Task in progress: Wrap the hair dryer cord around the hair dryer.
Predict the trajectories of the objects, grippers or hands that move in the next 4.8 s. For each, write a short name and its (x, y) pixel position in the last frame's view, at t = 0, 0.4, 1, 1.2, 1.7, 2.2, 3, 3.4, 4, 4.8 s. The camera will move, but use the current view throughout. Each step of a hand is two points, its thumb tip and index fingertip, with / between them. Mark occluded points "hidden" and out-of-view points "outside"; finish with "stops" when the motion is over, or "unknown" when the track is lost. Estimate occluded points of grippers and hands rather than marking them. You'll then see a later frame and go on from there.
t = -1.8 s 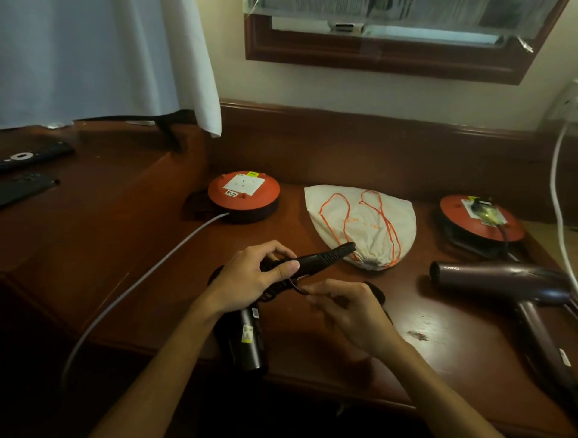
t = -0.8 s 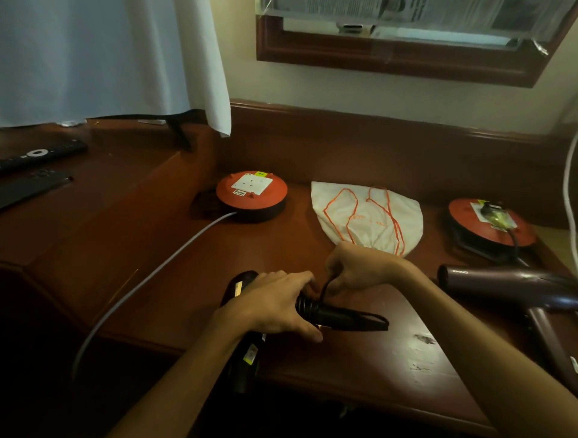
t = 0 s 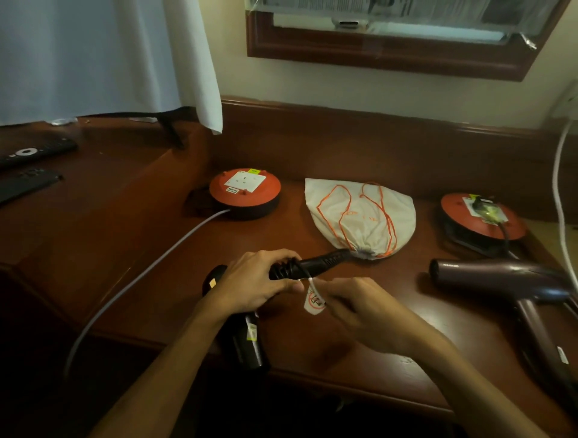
black hair dryer: (247, 303) (248, 303) (276, 318) (276, 319) (276, 326) (285, 316) (300, 288) (296, 282) (291, 277) (300, 273)
left hand: (307, 285)/(304, 257) (307, 278)/(303, 261) (303, 244)/(309, 262) (311, 252)/(312, 262) (329, 283)/(323, 292) (331, 272)/(332, 258) (355, 277)/(354, 250) (358, 272)/(353, 247) (350, 254)/(349, 238) (360, 239)/(345, 218)
right hand: (320, 294)/(311, 299) (312, 314)/(291, 291) (329, 270)/(327, 267) (324, 265)/(320, 268) (331, 263)/(323, 254) (346, 266)/(340, 260) (352, 247)/(340, 246) (380, 256)/(378, 242) (373, 247)/(371, 231) (383, 251)/(382, 229)

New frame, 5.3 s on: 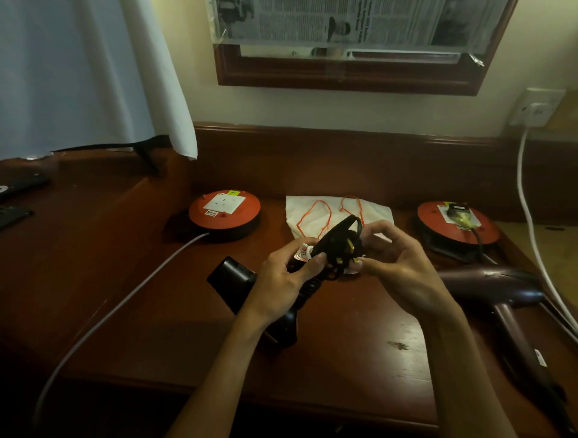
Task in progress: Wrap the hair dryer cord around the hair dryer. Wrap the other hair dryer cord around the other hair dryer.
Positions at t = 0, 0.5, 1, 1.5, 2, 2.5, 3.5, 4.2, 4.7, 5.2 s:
black hair dryer: (278, 303) (278, 330) (272, 314) (261, 293) (264, 272) (240, 264) (227, 266) stops
left hand: (324, 255)/(325, 246) (346, 304)/(329, 284) (328, 328)/(319, 283) (263, 292)/(247, 267) (267, 281)/(246, 259) (233, 282)/(220, 256) (281, 276)/(273, 251) (468, 236)/(457, 233) (454, 224)/(444, 206) (455, 224)/(442, 205)
right hand: (354, 263)/(356, 241) (357, 283)/(361, 281) (344, 311)/(353, 302) (298, 321)/(305, 309) (290, 276)/(288, 257) (258, 260)/(254, 236) (307, 288)/(309, 264) (504, 232)/(494, 227) (477, 216)/(466, 207) (446, 211)/(465, 209)

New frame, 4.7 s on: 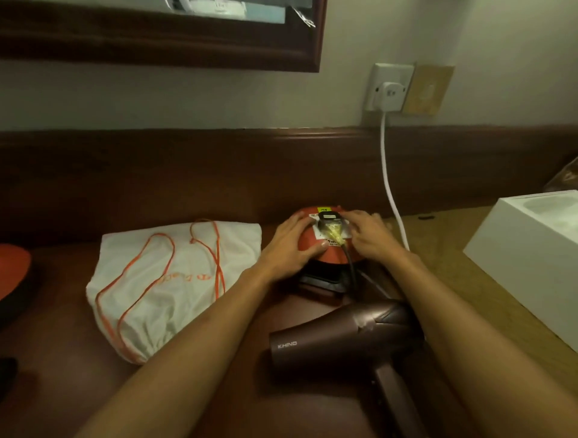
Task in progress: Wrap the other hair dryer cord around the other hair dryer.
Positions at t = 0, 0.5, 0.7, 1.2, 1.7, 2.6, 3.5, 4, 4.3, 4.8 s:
metallic purple hair dryer: (370, 348) (370, 348) (370, 348) (370, 348) (370, 348) (362, 352) outside outside outside outside
left hand: (325, 242)/(314, 216) (326, 241)/(312, 216) (327, 242)/(313, 216) (328, 242)/(313, 215) (313, 238)/(301, 213) (316, 365)/(307, 319) outside/(303, 400) outside/(170, 416) outside/(143, 393) outside/(145, 414)
right hand: (350, 224)/(339, 213) (314, 225)/(337, 216) (317, 222)/(340, 212) (315, 220)/(338, 217) (314, 219)/(334, 213) (347, 310)/(361, 269) outside outside outside outside

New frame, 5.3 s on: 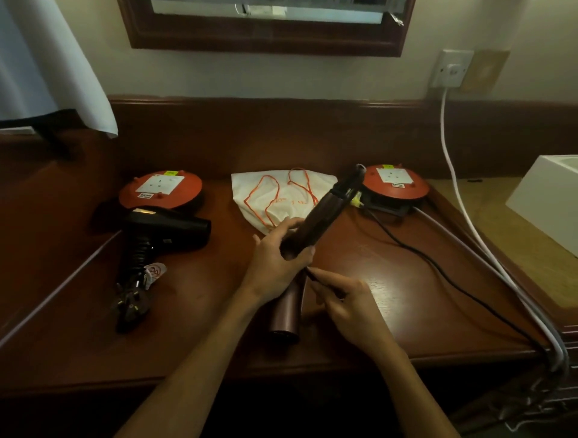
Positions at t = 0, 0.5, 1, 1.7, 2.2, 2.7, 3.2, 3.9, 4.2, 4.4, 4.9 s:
metallic purple hair dryer: (296, 255) (301, 257) (307, 273) (313, 284) (308, 281) (312, 274) (299, 261) (310, 286) (306, 279) (306, 279) (301, 279)
left hand: (315, 246)/(309, 221) (319, 248)/(318, 225) (325, 275)/(331, 232) (340, 289)/(342, 263) (342, 282)/(357, 228) (340, 274)/(347, 247) (313, 269)/(321, 236) (326, 288)/(337, 245) (330, 285)/(350, 248) (331, 283)/(344, 254) (333, 282)/(340, 252)
right hand: (316, 284)/(306, 271) (329, 263)/(340, 281) (364, 261)/(367, 264) (372, 244)/(372, 247) (361, 240)/(353, 252) (383, 259)/(362, 262) (344, 292)/(336, 295) (350, 246)/(360, 255) (352, 251)/(348, 262) (338, 259)/(332, 269) (343, 264)/(339, 280)

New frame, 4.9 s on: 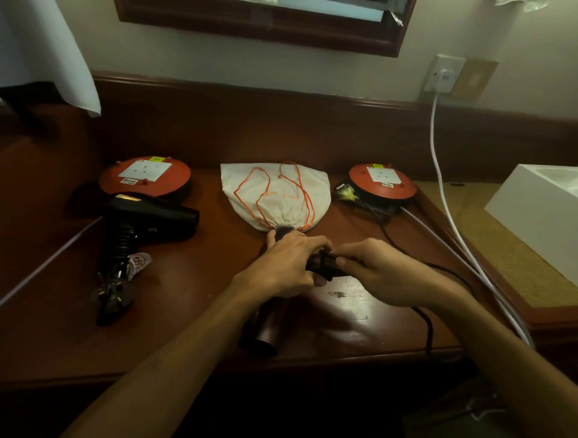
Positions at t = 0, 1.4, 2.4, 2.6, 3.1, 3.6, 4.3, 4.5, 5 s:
metallic purple hair dryer: (291, 274) (284, 264) (303, 283) (300, 274) (296, 266) (296, 282) (298, 283) (296, 279) (296, 268)
left hand: (323, 277)/(332, 248) (313, 273)/(321, 242) (335, 296)/(341, 253) (339, 282)/(337, 261) (326, 267)/(331, 234) (327, 290)/(339, 255) (326, 294)/(339, 252) (327, 286)/(340, 243) (325, 273)/(332, 237)
right hand: (336, 260)/(331, 275) (332, 278)/(334, 295) (341, 255)/(350, 265) (335, 248)/(331, 248) (355, 289)/(340, 282) (349, 282)/(359, 288) (339, 253)/(352, 270) (343, 256)/(344, 267) (353, 312)/(329, 266)

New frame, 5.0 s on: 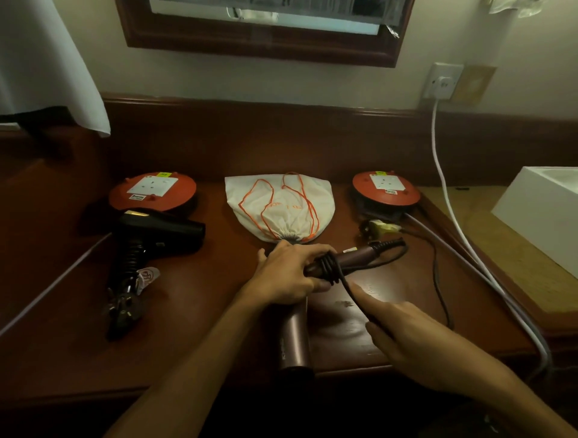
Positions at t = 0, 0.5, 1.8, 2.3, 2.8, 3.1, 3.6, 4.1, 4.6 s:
metallic purple hair dryer: (302, 278) (295, 287) (294, 290) (287, 285) (282, 294) (287, 296) (297, 304) (295, 297) (290, 290)
left hand: (331, 283)/(337, 247) (326, 298)/(340, 259) (323, 297)/(335, 239) (321, 296)/(334, 249) (313, 300)/(329, 256) (335, 310)/(337, 263) (367, 309)/(351, 281) (358, 291)/(343, 240) (351, 266)/(335, 260)
right hand: (360, 322)/(335, 276) (347, 303)/(340, 305) (336, 267)/(339, 285) (337, 274)/(325, 268) (351, 302)/(347, 301) (360, 284)/(365, 283) (347, 266)/(347, 268) (355, 263)/(347, 255) (345, 251)/(336, 239)

